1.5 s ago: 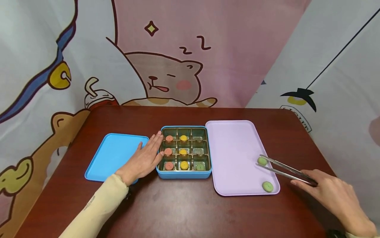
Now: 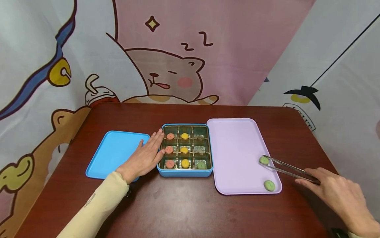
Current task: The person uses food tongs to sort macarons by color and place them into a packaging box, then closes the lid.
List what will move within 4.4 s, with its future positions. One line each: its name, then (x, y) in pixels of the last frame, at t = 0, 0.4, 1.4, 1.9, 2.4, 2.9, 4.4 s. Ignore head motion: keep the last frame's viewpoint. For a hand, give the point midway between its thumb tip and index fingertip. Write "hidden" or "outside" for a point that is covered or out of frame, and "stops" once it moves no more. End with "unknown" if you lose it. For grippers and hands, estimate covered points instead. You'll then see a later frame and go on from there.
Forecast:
metal food tongs: (292, 170) (287, 169) (271, 158) (253, 154) (240, 152) (234, 148) (230, 144)
green macaron: (264, 161) (260, 159) (243, 150) (226, 149) (214, 149) (207, 146) (202, 150)
right hand: (307, 180) (303, 178) (283, 167) (265, 161) (254, 157) (245, 152) (238, 148)

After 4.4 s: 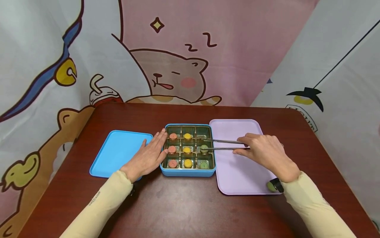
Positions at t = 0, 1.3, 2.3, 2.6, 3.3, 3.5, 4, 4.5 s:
metal food tongs: (233, 145) (293, 172) (307, 189) (302, 184) (302, 185) (303, 183) (282, 166) (258, 150)
green macaron: (271, 187) (271, 187) (271, 187) (271, 179) (271, 178) (270, 175) (251, 161) (230, 147)
right hand: (241, 148) (309, 182) (323, 197) (318, 192) (321, 191) (321, 190) (298, 174) (273, 158)

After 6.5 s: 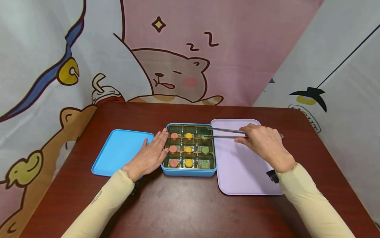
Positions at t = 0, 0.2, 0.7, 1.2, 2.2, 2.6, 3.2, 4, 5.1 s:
metal food tongs: (233, 134) (238, 134) (257, 139) (280, 148) (301, 159) (303, 163) (304, 165) (303, 167) (318, 175)
right hand: (243, 138) (248, 138) (269, 147) (291, 157) (313, 167) (318, 172) (317, 173) (312, 165) (226, 168)

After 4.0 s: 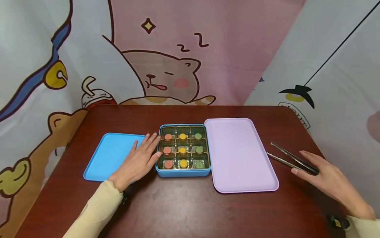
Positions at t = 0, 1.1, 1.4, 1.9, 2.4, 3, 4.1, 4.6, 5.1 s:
metal food tongs: (294, 162) (308, 169) stops
blue square box lid: (116, 157) (116, 157) (116, 157) (116, 157) (116, 158) (114, 160) (122, 129) (155, 113) (176, 108)
left hand: (164, 145) (107, 150) (98, 150) (97, 153) (97, 154) (95, 145) (100, 110) (132, 97) (153, 93)
right hand: (303, 160) (220, 167) (215, 167) (212, 170) unknown

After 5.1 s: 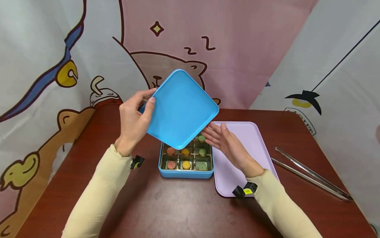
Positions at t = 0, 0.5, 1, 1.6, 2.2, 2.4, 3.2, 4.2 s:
blue square box lid: (180, 109) (184, 106) (190, 104) (192, 113) (189, 126) (189, 130) (188, 145) hidden
left hand: (158, 94) (162, 97) (160, 105) (157, 114) (161, 125) (163, 129) (167, 150) unknown
right hand: (218, 122) (224, 118) (231, 115) (232, 121) (230, 131) (227, 135) (220, 154) unknown

